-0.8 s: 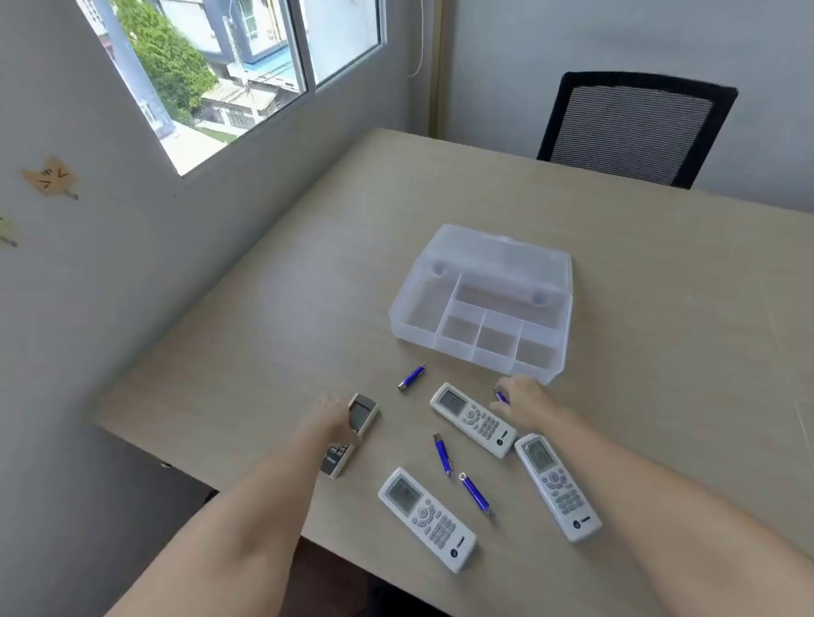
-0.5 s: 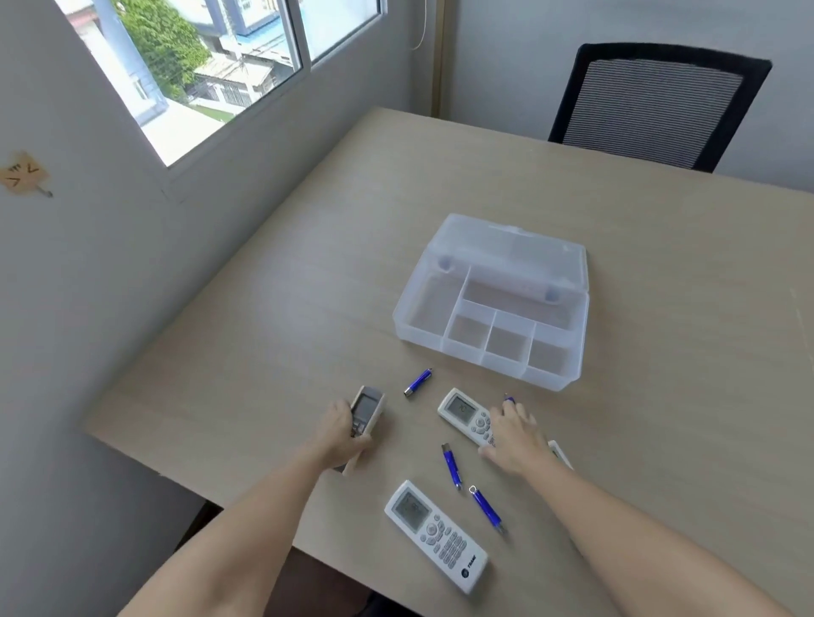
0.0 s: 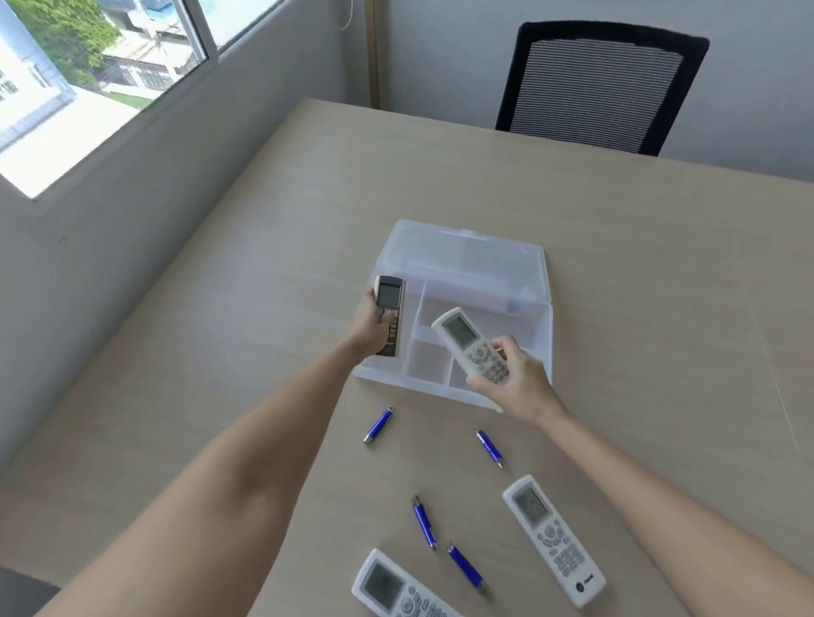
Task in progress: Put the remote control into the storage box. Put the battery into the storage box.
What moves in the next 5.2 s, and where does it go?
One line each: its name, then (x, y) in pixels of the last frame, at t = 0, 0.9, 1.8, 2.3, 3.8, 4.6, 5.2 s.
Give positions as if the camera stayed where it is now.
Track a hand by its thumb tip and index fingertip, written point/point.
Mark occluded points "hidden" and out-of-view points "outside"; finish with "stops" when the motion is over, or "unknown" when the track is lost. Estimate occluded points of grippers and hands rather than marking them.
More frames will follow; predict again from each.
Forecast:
dark-faced remote control: (387, 314) (396, 341) stops
white remote control: (473, 349) (455, 327) (457, 329) (457, 329) hidden hidden hidden
white remote control: (407, 598) (407, 598) (417, 601) (449, 360) hidden hidden hidden
white remote control: (553, 539) (553, 539) (550, 543) (598, 417) (457, 319) stops
blue battery: (378, 426) (378, 426) (378, 426) (378, 426) (378, 426) (429, 502) (435, 387)
blue battery: (424, 522) (424, 522) (424, 522) (424, 522) (424, 522) (426, 527) (438, 388)
blue battery: (490, 447) (490, 447) (490, 447) (490, 447) (490, 447) (500, 499) (511, 439)
blue battery: (467, 569) (467, 569) (467, 569) (467, 569) (467, 569) (467, 569) (514, 456)
left hand: (388, 313)/(382, 296) (381, 336)/(382, 341) outside/(405, 567) (450, 381)/(444, 354) (360, 318)/(357, 296) (415, 520)/(428, 496) (433, 398)/(426, 406)
right hand: (469, 380)/(483, 357) (471, 326)/(469, 310) (542, 565)/(560, 527) (582, 414)/(593, 403) (465, 319)/(465, 300) (509, 517)/(498, 501) (512, 447)/(512, 455)

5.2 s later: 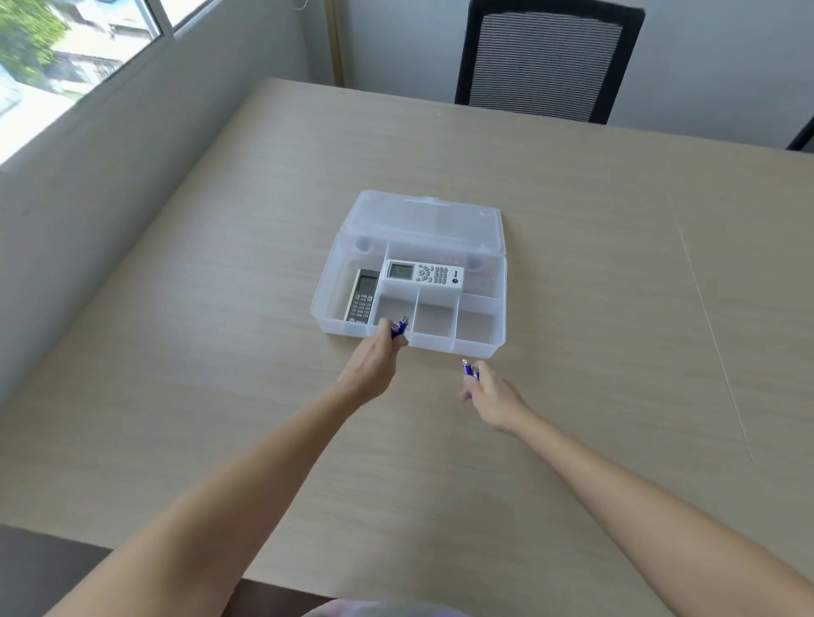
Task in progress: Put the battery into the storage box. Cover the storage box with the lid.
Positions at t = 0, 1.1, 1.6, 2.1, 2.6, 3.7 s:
blue battery: (398, 328) (481, 317) (463, 331) (463, 331) (463, 331) hidden
blue battery: (401, 328) (485, 318) (478, 321) (471, 325) (471, 325) hidden
blue battery: (469, 371) (482, 332) (482, 332) (482, 332) (482, 332) hidden
blue battery: (472, 385) (488, 331) (488, 331) (488, 331) (488, 331) hidden
translucent storage box lid: (426, 223) (426, 223) (426, 223) (423, 214) (434, 190) (414, 280)
left hand: (396, 338)/(390, 346) (476, 325)/(477, 327) (464, 305)/(460, 295) (417, 328)/(367, 282) (347, 261)/(347, 267) (365, 316)/(309, 306)
right hand: (470, 378)/(471, 385) (500, 282)/(503, 286) (497, 279)/(506, 271) (483, 247)/(493, 246) (531, 221)/(522, 211) (448, 340)/(510, 321)

